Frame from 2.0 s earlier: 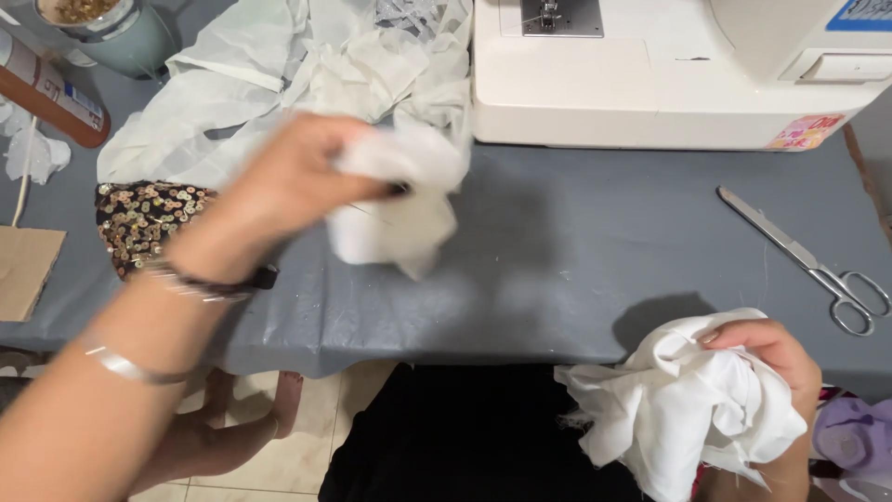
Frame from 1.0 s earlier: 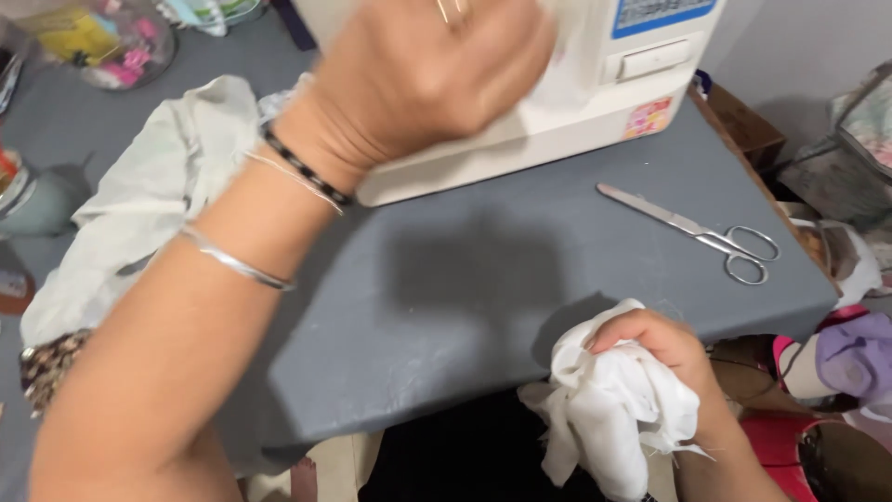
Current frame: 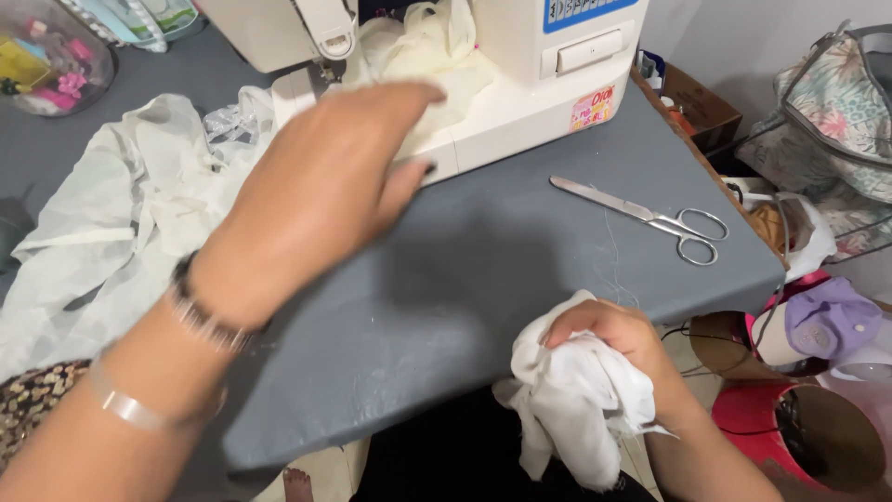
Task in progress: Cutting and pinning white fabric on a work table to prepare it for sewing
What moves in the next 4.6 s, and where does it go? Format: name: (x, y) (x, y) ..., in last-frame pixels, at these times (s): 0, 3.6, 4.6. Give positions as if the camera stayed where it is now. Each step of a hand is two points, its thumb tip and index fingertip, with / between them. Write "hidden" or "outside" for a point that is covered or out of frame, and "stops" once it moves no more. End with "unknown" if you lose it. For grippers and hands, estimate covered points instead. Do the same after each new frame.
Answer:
large white satin fabric: (578, 390) (417, 495) hidden
left hand: (416, 165)/(433, 100) outside unknown
right hand: (560, 358)/(555, 345) (765, 273)/(739, 258) unknown

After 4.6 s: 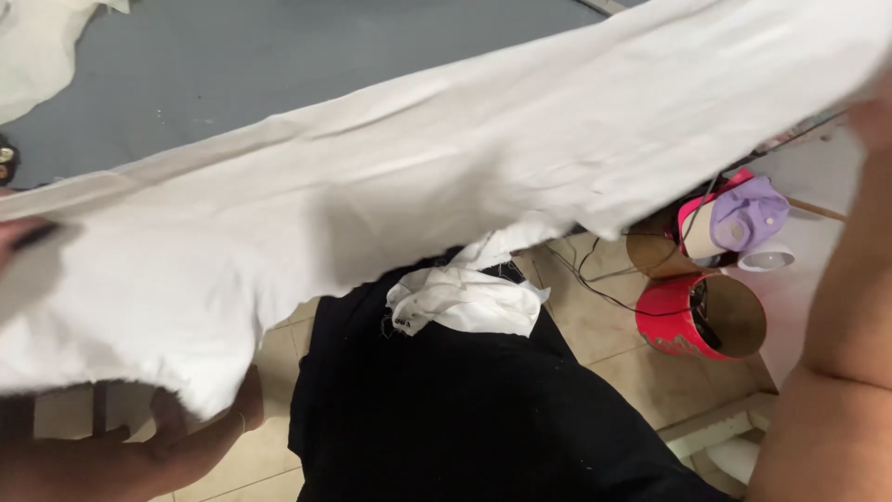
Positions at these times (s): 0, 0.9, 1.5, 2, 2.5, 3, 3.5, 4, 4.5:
large white satin fabric: hidden (367, 59) (389, 122) (361, 126) (402, 166) (407, 128) (410, 117) (399, 96) (416, 117)

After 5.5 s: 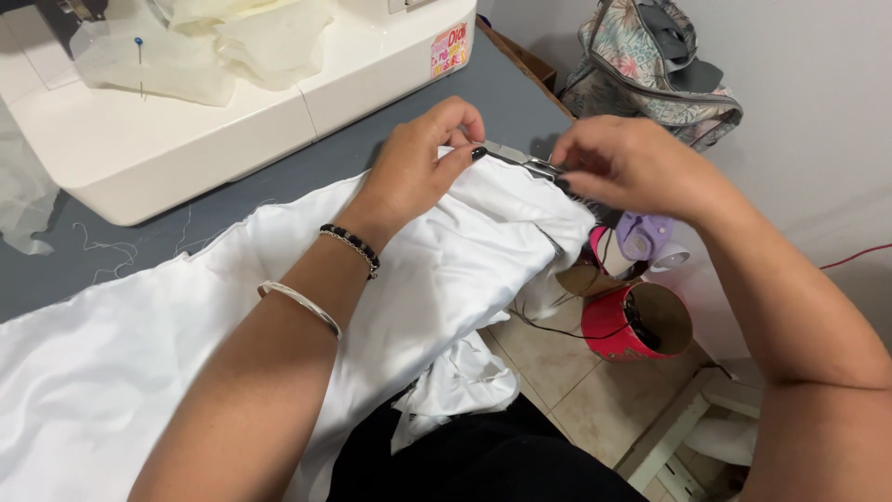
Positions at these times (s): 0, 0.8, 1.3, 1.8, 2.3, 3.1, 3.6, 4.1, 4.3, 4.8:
large white satin fabric: (348, 321) (347, 311) (355, 309) (374, 284) (358, 299) (350, 314) (349, 307) stops
metal scissors: (527, 162) (662, 71) (678, 86) (698, 56) (709, 78) (546, 203) (544, 186) (548, 189) stops
long white fabric scrap: (457, 383) (457, 383) (457, 383) (491, 354) (457, 400) stops
left hand: (471, 153)/(479, 140) (464, 153)/(501, 115) (432, 140)/(490, 96) (421, 143)/(480, 94) (468, 152)/(482, 106) (467, 151)/(482, 104) (464, 142)/(481, 101) (467, 141)/(478, 94) stops
right hand: (568, 176)/(561, 160) (635, 164)/(637, 137) (642, 178)/(653, 152) (718, 103)/(729, 68) (664, 150)/(671, 144) (566, 266)/(566, 292) (562, 254)/(569, 280) (562, 261)/(577, 281) (558, 260)/(574, 278) (562, 266)/(580, 280)

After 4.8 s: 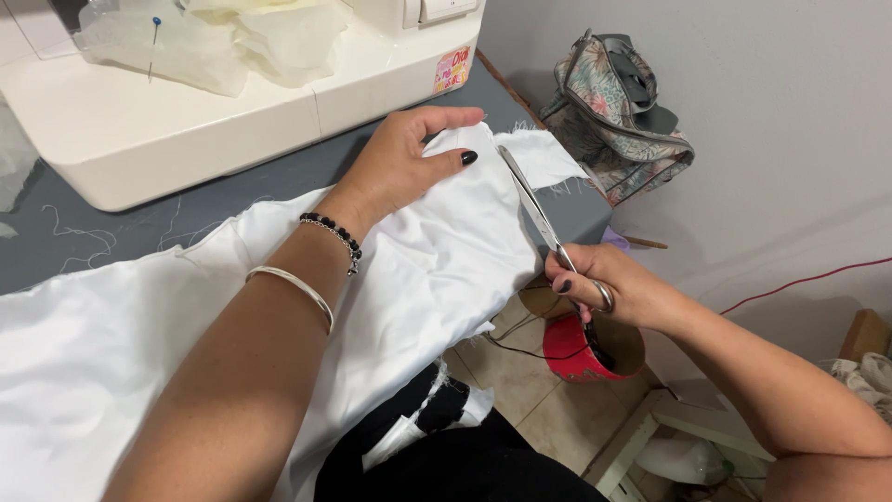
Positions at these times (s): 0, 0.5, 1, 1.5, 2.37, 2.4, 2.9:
large white satin fabric: (346, 310) (340, 323) (342, 327) (340, 324) (336, 328) stops
metal scissors: (537, 212) (531, 192) (525, 196) (499, 149) (481, 155) (482, 155) (490, 118)
left hand: (472, 154)/(480, 109) (460, 136)/(472, 101) (457, 124)/(464, 134) (467, 122)/(472, 131) (445, 141)/(446, 151) stops
right hand: (550, 278)/(564, 293) (544, 239)/(556, 270) (536, 255)/(553, 275) (508, 212)/(524, 241) (500, 237)/(506, 253) (501, 234)/(506, 252) (491, 203)/(497, 214)

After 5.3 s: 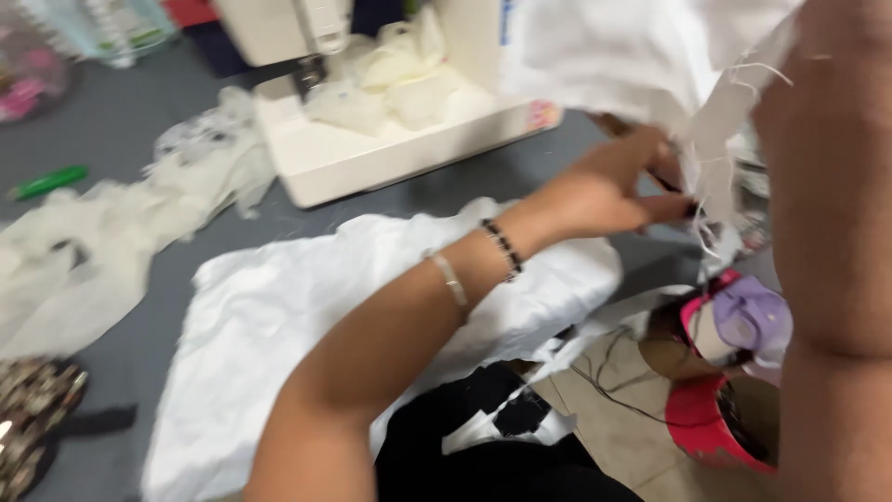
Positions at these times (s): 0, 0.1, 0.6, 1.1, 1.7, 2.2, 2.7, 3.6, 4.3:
large white satin fabric: (321, 307) (321, 307) (321, 307) (321, 307) (374, 327) (380, 336) (386, 346) (378, 342) (339, 364)
metal scissors: hidden hidden (659, 122) (629, 130) (541, 210) hidden hidden (612, 229) (730, 233)
long white fabric scrap: hidden (689, 122) (560, 199) (608, 320) (466, 482) (470, 458) (473, 438) (467, 462) (467, 462)
left hand: (680, 209)/(671, 173) (650, 157)/(648, 190) (572, 170)/(572, 167) (627, 323)/(659, 350) (413, 498)/(426, 485) unknown

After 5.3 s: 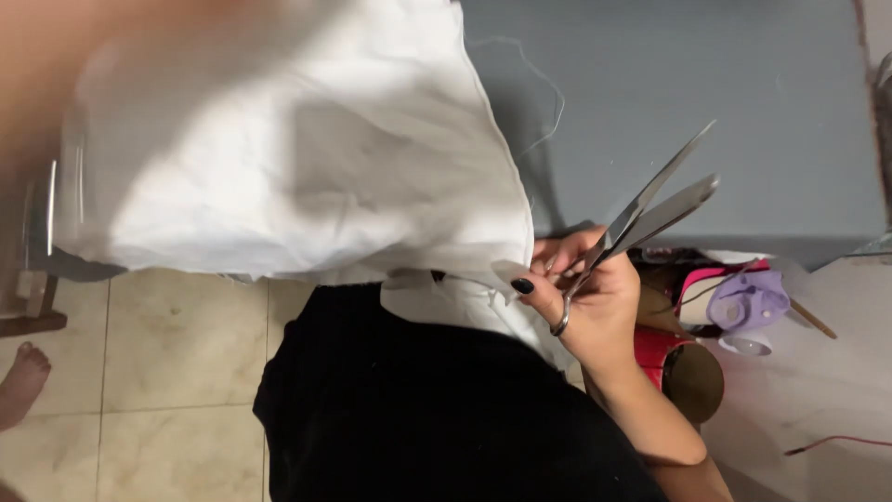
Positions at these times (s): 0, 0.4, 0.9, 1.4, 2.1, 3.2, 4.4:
large white satin fabric: (321, 153) (300, 184) (310, 181) (328, 200) (321, 173) (325, 185) (324, 182)
metal scissors: (624, 226) (629, 238) (661, 251) (535, 352) (501, 321) (494, 321) (492, 324)
left hand: (359, 323)/(410, 286) (442, 294)/(432, 262) (439, 288)/(434, 278) (477, 313)/(477, 304) (477, 306)/(472, 297) (479, 313)/(459, 267) (491, 310)/(473, 354)
right hand: (521, 272)/(559, 265) (538, 265)/(571, 262) (563, 292)/(598, 273) (542, 440)/(521, 374) (480, 413)/(491, 374) stops

